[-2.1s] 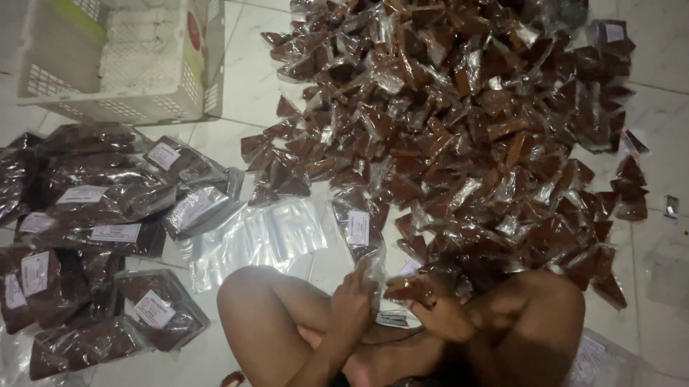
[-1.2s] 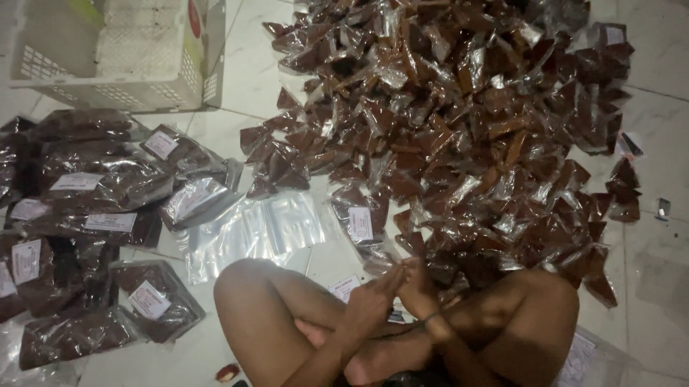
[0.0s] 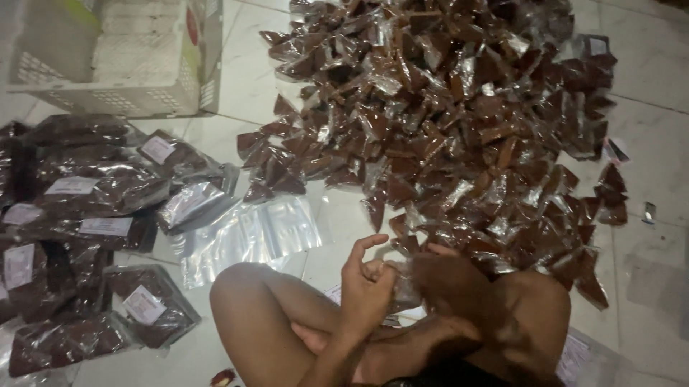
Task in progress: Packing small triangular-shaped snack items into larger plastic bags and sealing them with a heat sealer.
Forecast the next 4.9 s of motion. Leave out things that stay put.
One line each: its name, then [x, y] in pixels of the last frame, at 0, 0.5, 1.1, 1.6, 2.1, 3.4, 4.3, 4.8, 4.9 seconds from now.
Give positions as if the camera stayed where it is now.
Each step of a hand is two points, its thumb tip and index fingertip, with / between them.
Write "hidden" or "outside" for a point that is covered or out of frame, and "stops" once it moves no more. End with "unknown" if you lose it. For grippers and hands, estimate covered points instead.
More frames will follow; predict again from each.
labeled plastic bag of snacks: [415, 282] [421, 288] [423, 284] [432, 310] [424, 311] [427, 305] [418, 310] [423, 304] [418, 301]
left hand: [389, 274]/[389, 239] [405, 284]/[419, 257] [326, 245]/[327, 227] [408, 297]/[409, 303] [414, 292]/[416, 299] [419, 302]/[414, 303] [412, 307]/[409, 306] [411, 310]/[419, 298] [408, 301]/[411, 302]
right hand: [423, 296]/[408, 276] [408, 293]/[405, 290] [423, 316]/[411, 276] [437, 353]/[419, 328] [423, 344]/[420, 328] [459, 266]/[446, 270] [447, 308]/[435, 307] [426, 323]/[430, 304] [417, 317]/[419, 288]

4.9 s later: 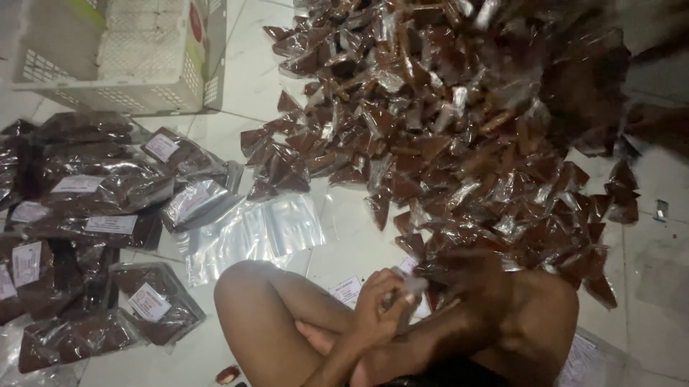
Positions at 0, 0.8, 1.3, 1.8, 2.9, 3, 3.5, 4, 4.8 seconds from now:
labeled plastic bag of snacks: [420, 296] [407, 284] [404, 295] [382, 305] [385, 295] [389, 283] [405, 288] [396, 298] [142, 206]
small metal stapler: hidden hidden hidden hidden [404, 288] [406, 281] [438, 261] [441, 258] [413, 313]
left hand: [410, 296]/[412, 297] [405, 278]/[407, 286] [406, 292]/[405, 276] [385, 302]/[385, 298] [385, 271]/[387, 272] [385, 267]/[384, 271] [410, 270]/[409, 277] [386, 326]/[389, 272] [189, 244]/[185, 221]
right hand: [419, 312]/[421, 282] [413, 285]/[423, 272] [416, 295]/[418, 281] [391, 306]/[392, 311] [402, 310]/[405, 301] [410, 292]/[411, 286] [439, 287]/[441, 271] [444, 265]/[437, 254] [415, 285]/[413, 277]

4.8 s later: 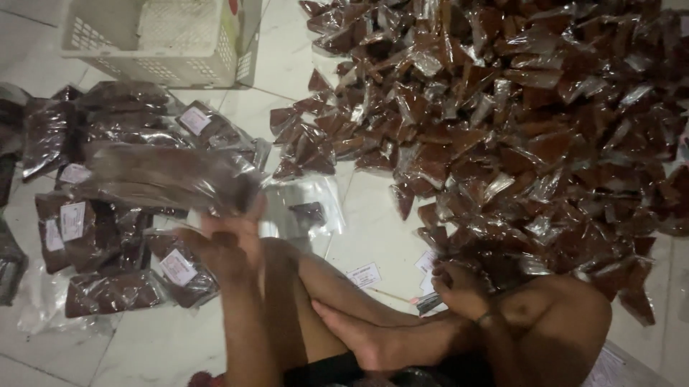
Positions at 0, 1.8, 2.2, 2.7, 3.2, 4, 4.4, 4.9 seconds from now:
labeled plastic bag of snacks: [178, 181] [142, 142] stops
clear plastic bag: hidden [388, 215] [380, 220] [380, 222] [374, 217] [372, 219] [377, 219] [373, 213]
handful of wrapped triangular snacks: hidden hidden hidden [435, 181] [422, 212] [404, 229] [406, 256] [387, 239]
left hand: [220, 222]/[217, 199] [417, 280]/[398, 233] [396, 274]/[393, 270] [405, 267]/[387, 274] [384, 265]/[385, 254] [382, 267]/[387, 258] [384, 270]/[392, 246] [374, 264]/[374, 236]
right hand: [438, 284]/[437, 276] [411, 247]/[413, 242] [401, 262]/[397, 254] [436, 187]/[437, 172] [416, 224]/[425, 222] [397, 222]/[405, 206] [401, 260]/[409, 244] [380, 241]/[389, 232]

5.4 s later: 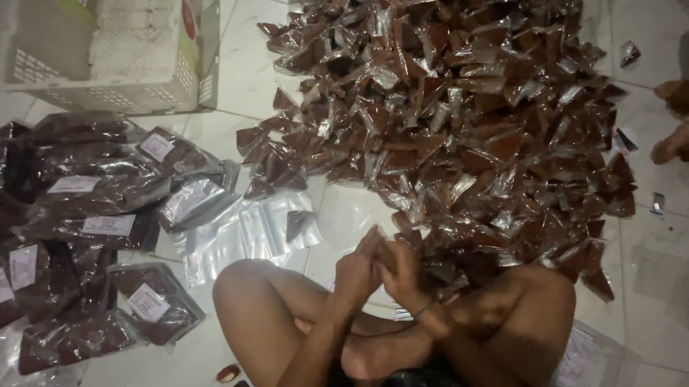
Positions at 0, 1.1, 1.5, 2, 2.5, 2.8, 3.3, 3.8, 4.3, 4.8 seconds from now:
clear plastic bag: [351, 220] [365, 225] [364, 218] stops
handful of wrapped triangular snacks: [375, 245] [377, 226] stops
stack of wrapped triangular snacks: hidden [432, 198] [397, 259] [375, 265] [368, 256] [384, 259] [397, 261] [386, 256] [390, 263] [386, 269]
left hand: [373, 267]/[377, 234] [372, 273]/[376, 258] [406, 281]/[393, 245] [373, 255]/[373, 233] [357, 247]/[366, 229] [406, 268]/[398, 242] [375, 253]/[391, 240] [343, 245]/[367, 227] [366, 247]/[377, 235] [364, 248]/[395, 242]
right hand: [379, 261]/[383, 243] [426, 220]/[423, 196] [450, 274]/[455, 276] [394, 199]/[401, 174] [417, 196]/[420, 205] [421, 267]/[410, 251] [432, 271]/[441, 256] [423, 265]/[419, 242] [414, 283]/[411, 254] [396, 278]/[396, 246]

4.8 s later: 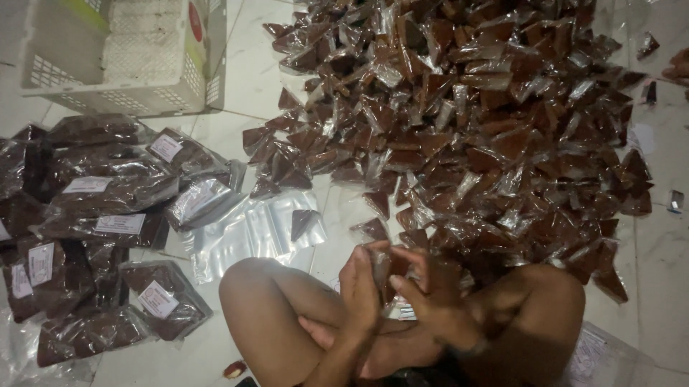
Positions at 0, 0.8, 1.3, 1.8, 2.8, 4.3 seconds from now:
clear plastic bag: [363, 223] [363, 223] [368, 233] [371, 239] [367, 232] [377, 217]
stack of wrapped triangular snacks: [382, 272] [377, 276] [411, 275] [401, 291] [378, 245] hidden
left hand: [359, 251]/[391, 245] [353, 252]/[353, 237] [377, 274]/[351, 249] [380, 270]/[375, 262] [384, 270]/[384, 265] [381, 223]/[389, 212]
right hand: [394, 281]/[393, 249] [383, 295]/[386, 266] [417, 290]/[418, 271] [420, 300]/[411, 288] [382, 258]/[387, 236] [493, 124]/[503, 100]

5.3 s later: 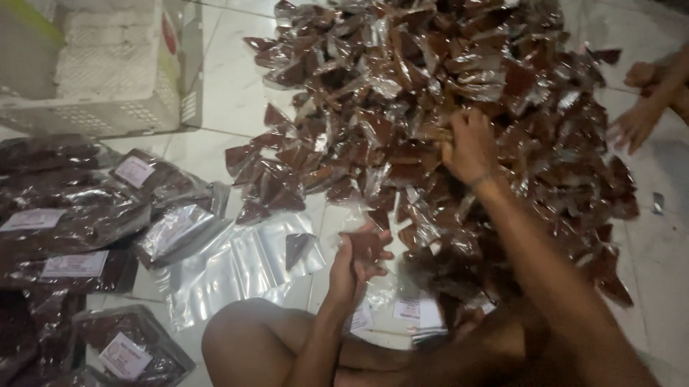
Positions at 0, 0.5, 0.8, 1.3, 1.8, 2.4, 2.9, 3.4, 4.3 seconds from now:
clear plastic bag: [366, 253] [352, 252] [344, 238] [343, 236] [348, 236] [353, 237] [353, 236] [353, 234] [341, 229]
handful of wrapped triangular snacks: [447, 129] [399, 277] [386, 243] [390, 259] [385, 266] [386, 266] [380, 266] hidden hidden
left hand: [339, 234]/[370, 225] [376, 268]/[383, 249] [359, 279]/[361, 260] [352, 273]/[358, 263] [364, 286]/[372, 257] [374, 277]/[386, 254] [369, 273]/[382, 255] stops
right hand: [444, 150]/[450, 133] [391, 276]/[386, 248] [381, 254]/[378, 237] [396, 273]/[396, 243] [387, 285]/[398, 252] [382, 271]/[387, 268] [387, 274]/[390, 264] [447, 284]/[443, 280] [372, 260]/[376, 235]

